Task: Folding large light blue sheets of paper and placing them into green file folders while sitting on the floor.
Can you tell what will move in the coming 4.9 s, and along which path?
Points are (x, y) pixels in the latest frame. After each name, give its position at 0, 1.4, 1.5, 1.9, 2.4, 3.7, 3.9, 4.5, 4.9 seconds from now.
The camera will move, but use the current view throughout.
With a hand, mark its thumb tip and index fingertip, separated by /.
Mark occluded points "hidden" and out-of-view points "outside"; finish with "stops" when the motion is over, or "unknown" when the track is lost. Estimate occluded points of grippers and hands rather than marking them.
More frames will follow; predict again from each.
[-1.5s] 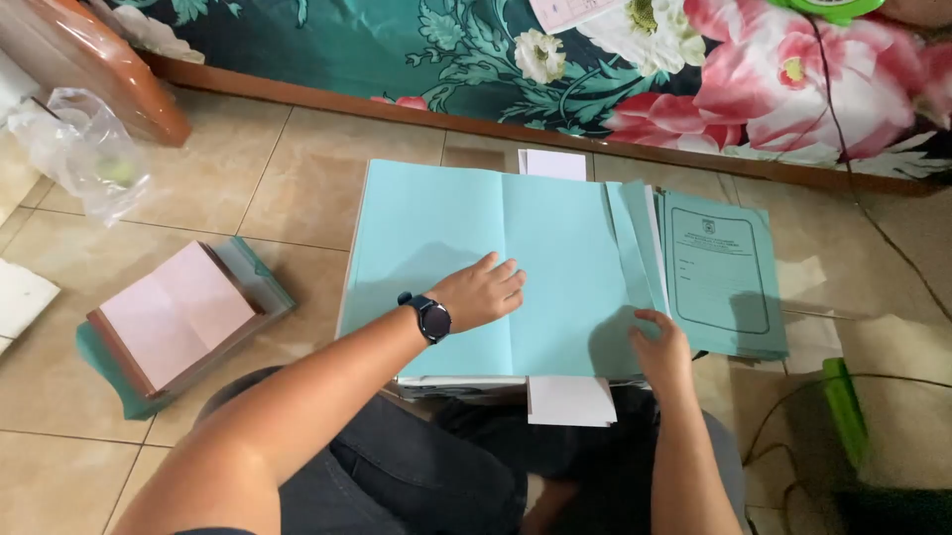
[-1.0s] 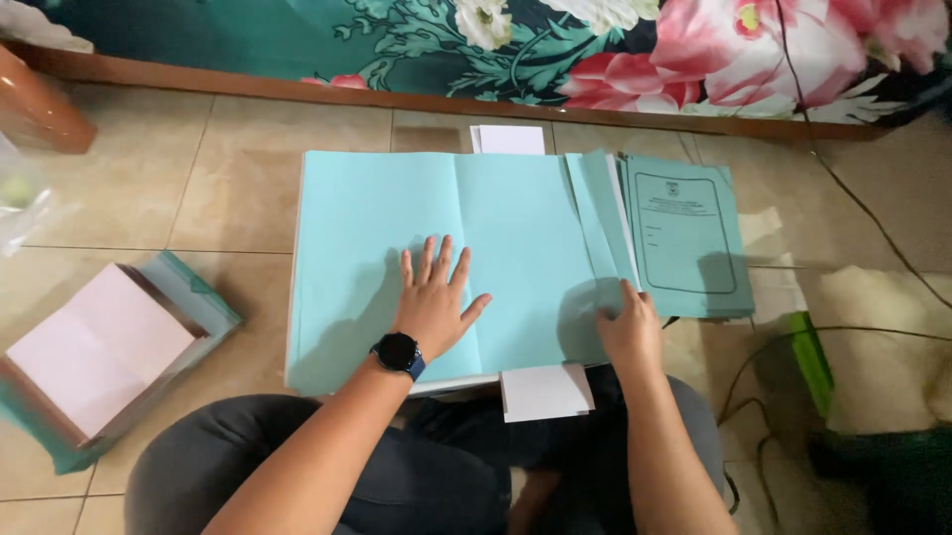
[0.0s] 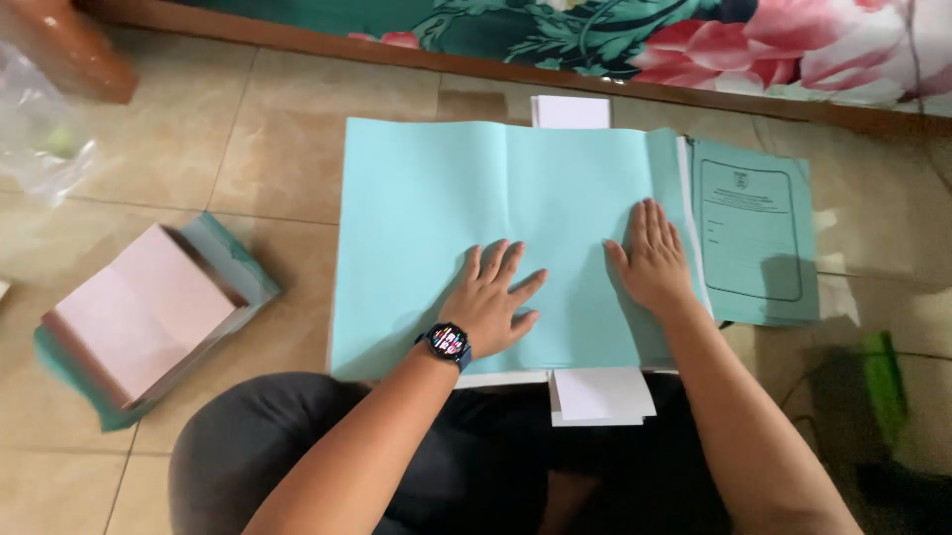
light blue-green paper folder: (509, 247) (459, 253) (448, 251) (413, 247) (413, 247) (413, 247) (413, 247) (413, 247) hidden
light blue-green paper folder: (748, 233) (748, 233) (748, 233) (752, 216) (755, 218) (534, 243) (521, 247) (524, 259) (513, 256)
left hand: (534, 314)/(543, 272) (562, 337)/(563, 296) (563, 328)/(561, 286) (685, 278)/(675, 232) (678, 277)/(672, 231) (549, 276)/(554, 273) (546, 270)/(548, 279) (422, 238)/(429, 243) (411, 255)/(407, 223)
right hand: (609, 238)/(640, 207) (628, 310)/(653, 262) (671, 291)/(666, 266) (697, 286)/(718, 269) (693, 290)/(706, 274) (610, 339)/(608, 267) (573, 363)/(559, 290) (663, 323)/(672, 301) (669, 324)/(675, 306)

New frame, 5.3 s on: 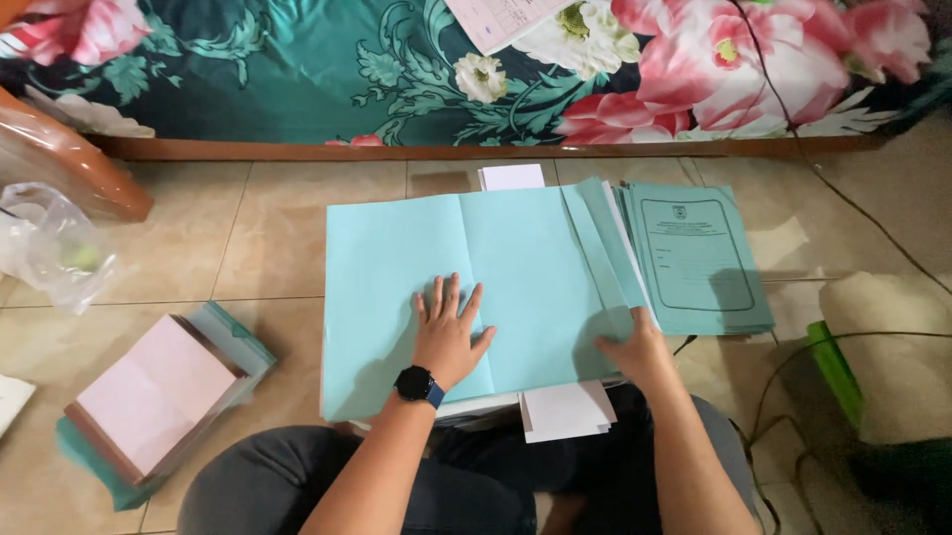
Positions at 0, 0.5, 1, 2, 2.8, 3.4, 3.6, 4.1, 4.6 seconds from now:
light blue-green paper folder: (473, 297) (476, 294) (468, 305) (486, 296) (475, 296) (406, 314) stops
light blue-green paper folder: (695, 256) (695, 256) (695, 256) (695, 256) (695, 256) (695, 256) (681, 246) (680, 245) (677, 230)
left hand: (492, 326)/(477, 285) (483, 332)/(484, 299) (501, 343)/(487, 301) (502, 372)/(471, 300) (496, 331)/(477, 294) (629, 279)/(619, 255) (628, 280)/(618, 250) (624, 279)/(616, 248) (623, 275)/(609, 242)
right hand: (600, 339)/(626, 321) (623, 313)/(614, 276) (547, 205)/(563, 183) (497, 242)/(516, 207) (587, 338)/(613, 300) (667, 305)/(666, 301) (638, 307)/(659, 295) (643, 313)/(660, 295) (682, 275)/(678, 272)

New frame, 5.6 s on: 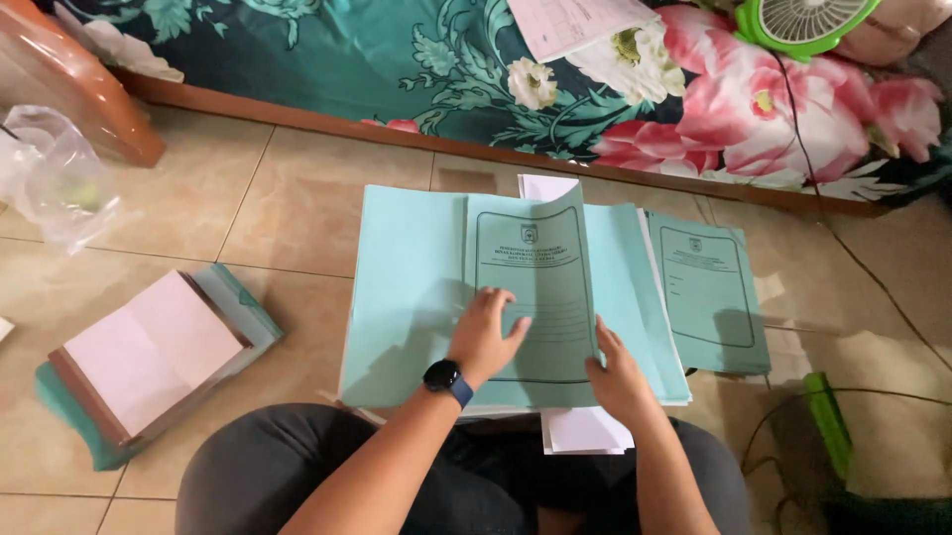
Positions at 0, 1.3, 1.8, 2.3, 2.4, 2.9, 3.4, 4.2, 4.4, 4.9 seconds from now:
light blue-green paper folder: (531, 297) (501, 297) (499, 295) (499, 289) (501, 290) (499, 300) (497, 296) (490, 300) (485, 299) (470, 294)
left hand: (525, 321)/(513, 300) (354, 292)/(349, 290) (527, 337)/(520, 297) (523, 336)/(522, 300) (525, 338)/(524, 302) (521, 336)/(528, 302) (517, 330)/(523, 296) (534, 315)/(520, 274) (546, 376)/(530, 333) (536, 380)/(534, 336)
right hand: (591, 363)/(595, 317) (639, 353)/(648, 339) (637, 348)/(654, 328) (663, 354)/(682, 321) (646, 336)/(644, 317) (583, 223)/(603, 202) (605, 360)/(623, 322) (598, 359)/(619, 323) (604, 357)/(627, 319) (690, 336)/(678, 330)

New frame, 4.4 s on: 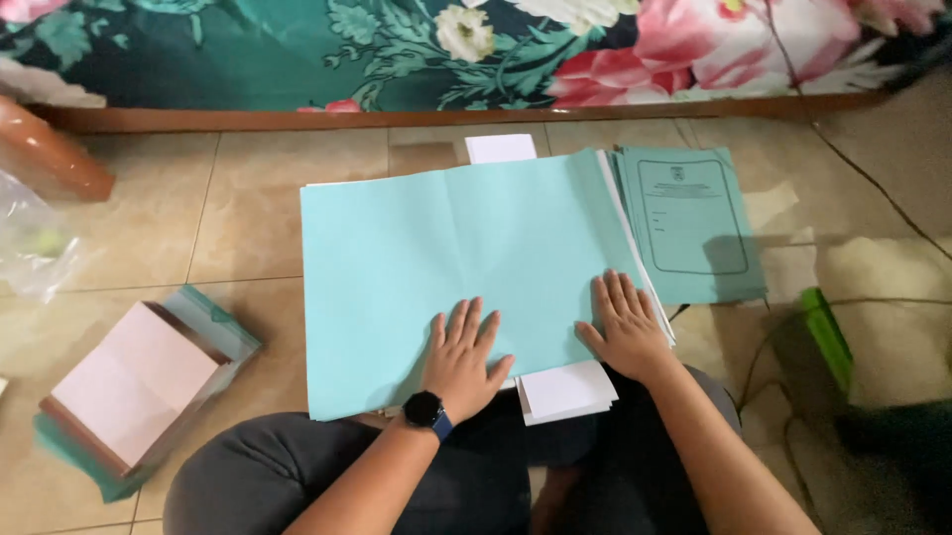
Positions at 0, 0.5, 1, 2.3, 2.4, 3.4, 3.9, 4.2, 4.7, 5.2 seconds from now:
light blue-green paper folder: (463, 278) (445, 275) (399, 280) (399, 280) (399, 280) (399, 280) (399, 280) (399, 280) hidden hidden
light blue-green paper folder: (690, 218) (690, 218) (690, 217) (699, 200) (695, 182) (492, 271) (489, 278) (496, 281) (465, 285) (463, 281)
left hand: (512, 359)/(493, 315) (504, 364)/(496, 318) (501, 360)/(498, 314) (649, 279)/(643, 258) (652, 274)/(643, 260) (488, 315)/(496, 310) (479, 298)/(482, 324) (479, 305)/(488, 313) (325, 298)/(311, 269) (472, 334)/(458, 297)
right hand: (578, 326)/(600, 280) (668, 289)/(657, 282) (645, 290)/(666, 274) (714, 245)/(713, 239) (710, 243)/(711, 244) (537, 359)/(536, 304) (489, 380)/(519, 312) (522, 377)/(564, 296) (615, 323)/(628, 288) (603, 315)/(632, 284)

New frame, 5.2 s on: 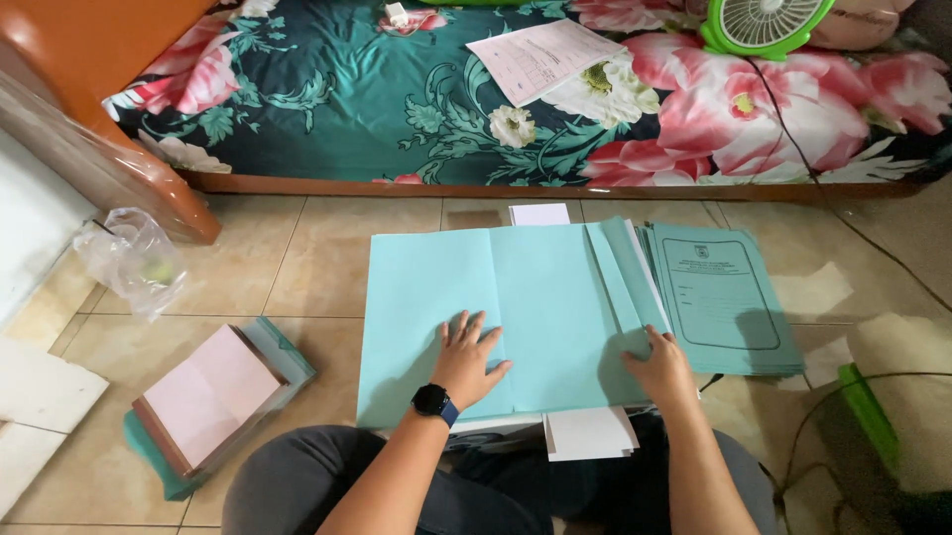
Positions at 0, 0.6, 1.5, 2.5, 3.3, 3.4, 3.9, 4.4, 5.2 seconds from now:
light blue-green paper folder: (501, 320) (495, 315) (494, 307) (477, 309) (503, 309) (501, 318) (402, 315) stops
light blue-green paper folder: (720, 296) (720, 296) (720, 296) (720, 296) (720, 296) (720, 296) (698, 283) (694, 283) (530, 313)
left hand: (508, 361)/(497, 331) (505, 369)/(491, 332) (509, 364)/(494, 333) (517, 360)/(501, 325) (515, 367)/(501, 327) (520, 367)/(506, 330) (672, 308)/(665, 278) (673, 305)/(657, 291) (492, 332)/(472, 316)
right hand: (626, 355)/(652, 330) (639, 338)/(631, 302) (591, 307)/(602, 278) (500, 258)/(510, 224) (699, 347)/(696, 339) (708, 344)/(704, 340) (656, 337)/(676, 324) (667, 336)/(678, 326) (598, 333)/(620, 308)

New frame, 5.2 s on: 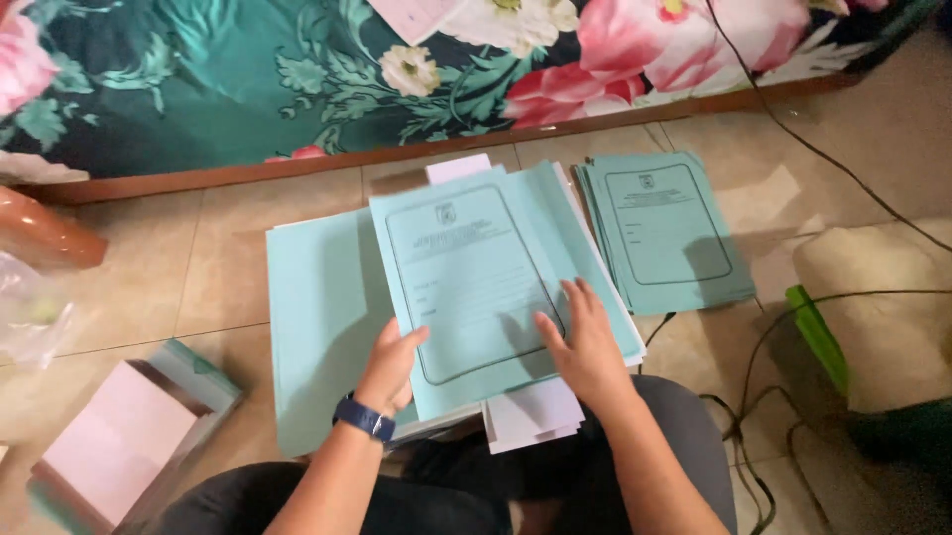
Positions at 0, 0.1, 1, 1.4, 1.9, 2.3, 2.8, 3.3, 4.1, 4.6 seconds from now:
light blue-green paper folder: (473, 290) (456, 307) (434, 297) (422, 305) (427, 302) (418, 300) (429, 286) (434, 301) (429, 300) (421, 305)
left hand: (425, 328)/(404, 309) (419, 345)/(393, 328) (440, 326)/(450, 318) (263, 360)/(254, 353) (431, 355)/(416, 315) (430, 356)/(415, 314) (456, 331)/(438, 303) (465, 286)/(448, 251) (488, 359)/(476, 314) (460, 381)/(436, 338)
right hand: (538, 317)/(562, 282) (543, 333)/(556, 310) (445, 387)/(487, 316) (588, 322)/(594, 310) (580, 319)/(597, 304) (607, 316)/(610, 294) (536, 265)/(556, 233) (501, 207)/(521, 175) (564, 354)/(576, 308) (398, 267)/(386, 229)

